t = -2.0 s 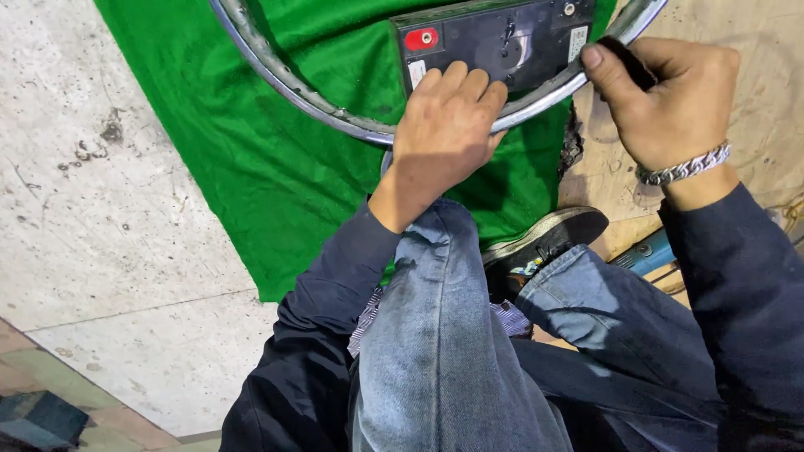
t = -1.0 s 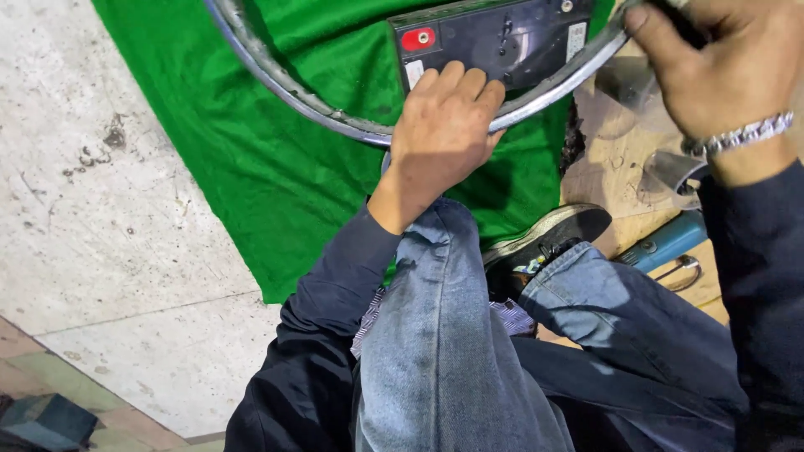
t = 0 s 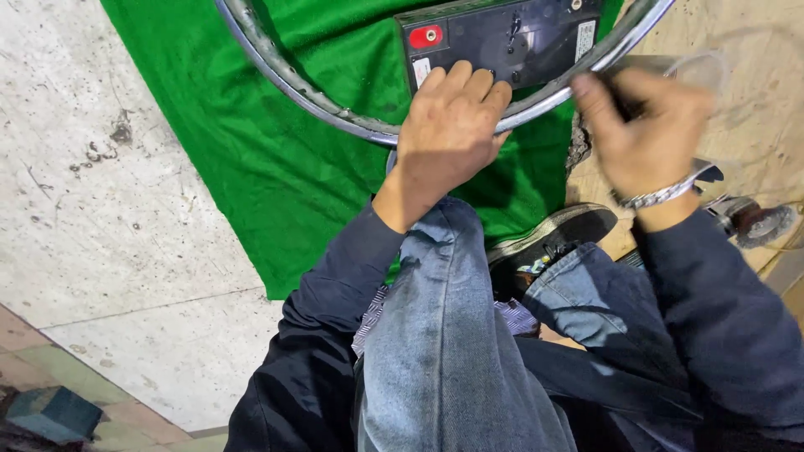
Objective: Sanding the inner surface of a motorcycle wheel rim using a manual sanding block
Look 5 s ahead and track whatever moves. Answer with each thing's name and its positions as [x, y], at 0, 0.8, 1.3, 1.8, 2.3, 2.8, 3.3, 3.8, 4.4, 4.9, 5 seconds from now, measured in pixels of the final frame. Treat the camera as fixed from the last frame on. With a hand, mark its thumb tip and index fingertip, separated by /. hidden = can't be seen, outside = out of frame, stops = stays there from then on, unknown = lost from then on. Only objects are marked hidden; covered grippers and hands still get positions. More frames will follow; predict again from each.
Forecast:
metal wheel rim: [382, 133] [379, 133] [383, 132] [380, 131] [422, 122] [413, 141] [424, 138] [360, 134] [332, 138] [375, 139] [379, 141]
black sanding block: [619, 95] [634, 78] [647, 79] [695, 17] [582, 106] [556, 114] [666, 70] hidden hidden hidden hidden
black battery with red terminal: [502, 43] [502, 43] [502, 43] [502, 43] [502, 43] [502, 43] [502, 43] [502, 49] [505, 91] [521, 89] [528, 94]
left hand: [502, 133]/[493, 100] [502, 133]/[491, 101] [503, 132]/[491, 104] [497, 118]/[485, 114] [428, 114]/[383, 102] [427, 153]/[380, 127] [460, 147]/[412, 102] [464, 120]/[469, 109] [459, 120]/[451, 113] [495, 113]/[490, 101] [501, 128]/[489, 109]
right hand: [585, 65]/[630, 123] [595, 52]/[636, 112] [598, 49]/[637, 99] outside/[664, 49] [552, 86]/[569, 138] [526, 96]/[562, 140] [647, 81]/[656, 43] [529, 72]/[570, 15] [487, 141]/[571, 107] [511, 130]/[591, 101] [513, 143]/[598, 103]

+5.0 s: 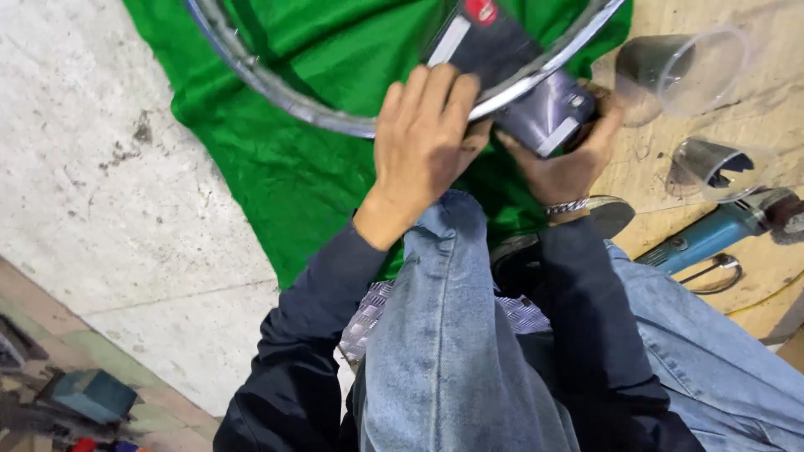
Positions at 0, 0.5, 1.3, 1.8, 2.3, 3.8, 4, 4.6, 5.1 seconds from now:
metal wheel rim: [359, 127] [346, 121] [343, 125] [351, 126] stops
black sanding block: hidden [738, 99] [689, 57] [633, 68] [618, 70] [552, 112] [555, 111] [594, 66] [618, 12]
left hand: [484, 112]/[469, 91] [465, 124]/[442, 92] [460, 120]/[438, 106] [470, 121]/[450, 102] [488, 98]/[459, 103] [491, 97]/[458, 100] [494, 98]/[459, 100] [491, 98]/[454, 105] [489, 97]/[453, 105]
right hand: [503, 129]/[592, 85] [727, 99]/[725, 72] [677, 72]/[694, 62] [628, 78]/[641, 65] [570, 47]/[580, 73] [514, 87]/[524, 125] [518, 88]/[528, 131] [565, 51]/[595, 98] [632, 19]/outside

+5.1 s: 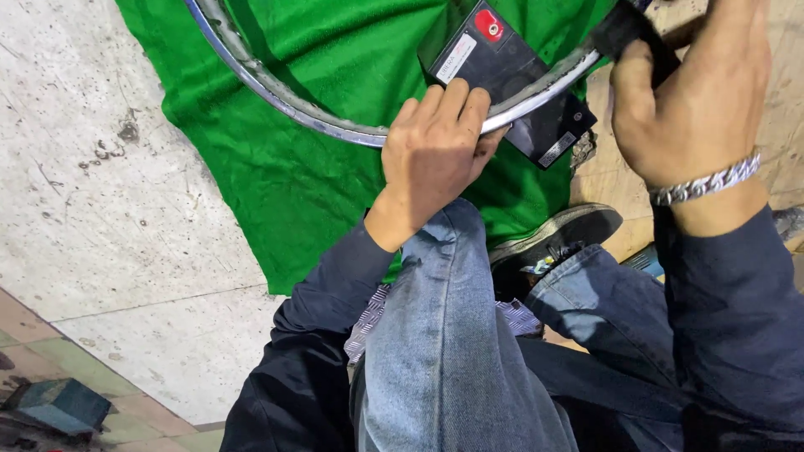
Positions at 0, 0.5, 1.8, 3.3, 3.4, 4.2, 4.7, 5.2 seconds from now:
black sanding block: [634, 35] [610, 53] [640, 28] [583, 73] [621, 23] [534, 98] [537, 88] [652, 15]
right hand: [646, 42]/outside [553, 118]/[581, 47] [609, 94]/[613, 9] [563, 93]/[563, 59] [587, 61]/[602, 28] [525, 131]/[511, 101] [532, 132]/[516, 89] [622, 47]/outside

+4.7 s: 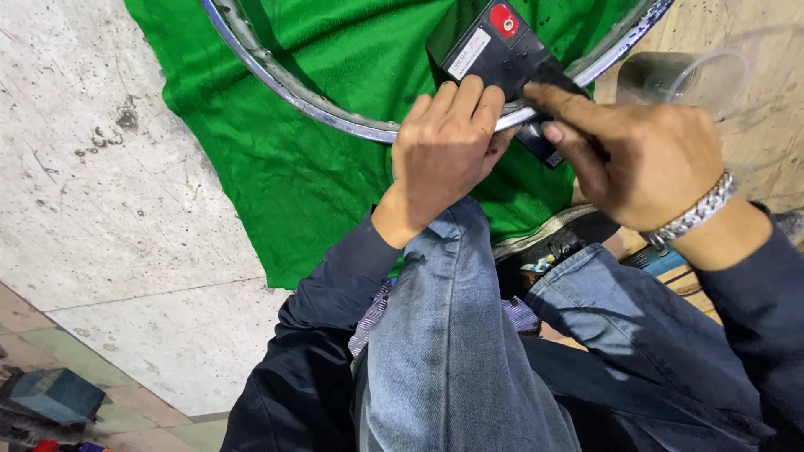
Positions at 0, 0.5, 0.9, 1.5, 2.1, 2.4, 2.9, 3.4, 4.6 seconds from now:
metal wheel rim: [378, 132] [382, 131] [365, 123] [368, 115] stops
black sanding block: [557, 85] [679, 13] [591, 72] [554, 100] [554, 116] [572, 102] [609, 64] [653, 59] [612, 71]
left hand: [524, 114]/[482, 112] [532, 112]/[484, 120] [510, 118]/[468, 122] [507, 112]/[474, 110] [504, 112]/[476, 109] [516, 111]/[474, 107] stops
right hand: [549, 130]/[534, 86] [646, 45]/outside [573, 120]/[573, 70] [548, 132]/[546, 93] [544, 145]/[538, 116] [563, 133]/[556, 101] [598, 107]/[606, 62] [608, 110]/[646, 55] [607, 116]/[598, 68]

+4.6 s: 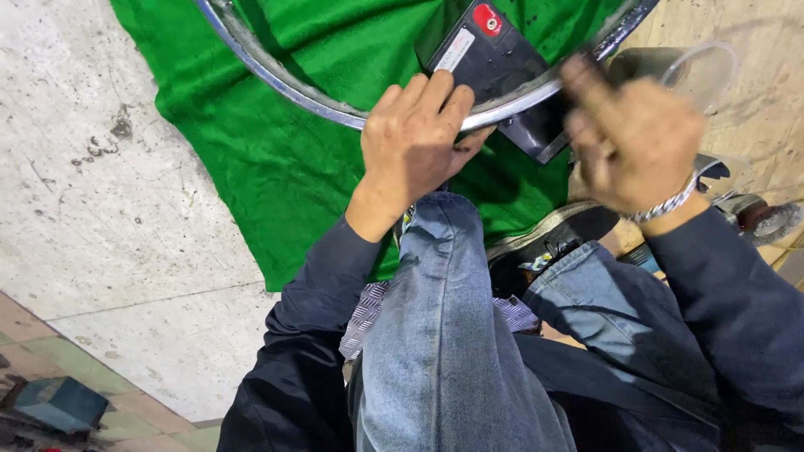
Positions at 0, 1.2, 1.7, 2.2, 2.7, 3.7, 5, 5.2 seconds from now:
black sanding block: [588, 70] [674, 88] [645, 48] [655, 46] [587, 51] [654, 20] [681, 8] [598, 64]
right hand: [585, 115]/[573, 67] [666, 100]/[685, 89] [661, 75]/[643, 30] [652, 68]/[652, 26] [582, 94]/[571, 49] [651, 44]/[633, 8] [662, 33]/outside [591, 102]/[579, 71]

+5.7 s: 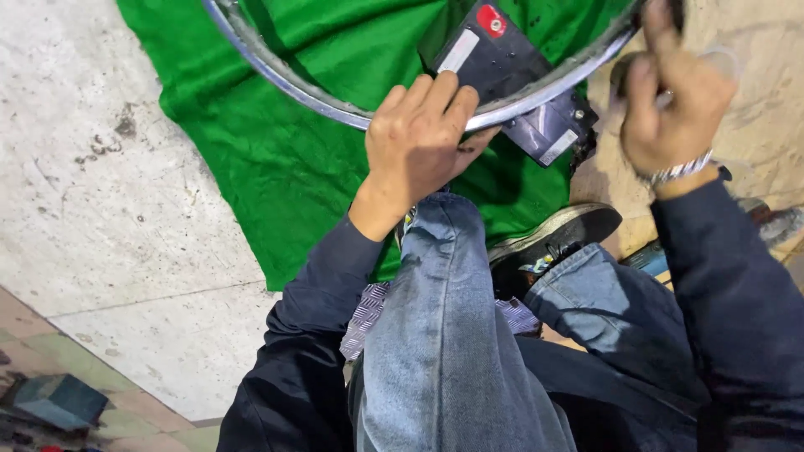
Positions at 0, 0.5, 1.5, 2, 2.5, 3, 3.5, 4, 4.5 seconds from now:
black sanding block: [668, 18] [645, 38] [623, 54] [657, 25] [670, 14] [619, 43] [620, 49] [665, 40] [673, 39]
right hand: [640, 55]/outside [633, 74]/[651, 31] [611, 96]/[607, 53] [636, 66]/[645, 18] [663, 48]/[646, 8] [610, 79]/[595, 44] [597, 94]/[600, 43] [636, 64]/[692, 49] [641, 22]/[662, 48]

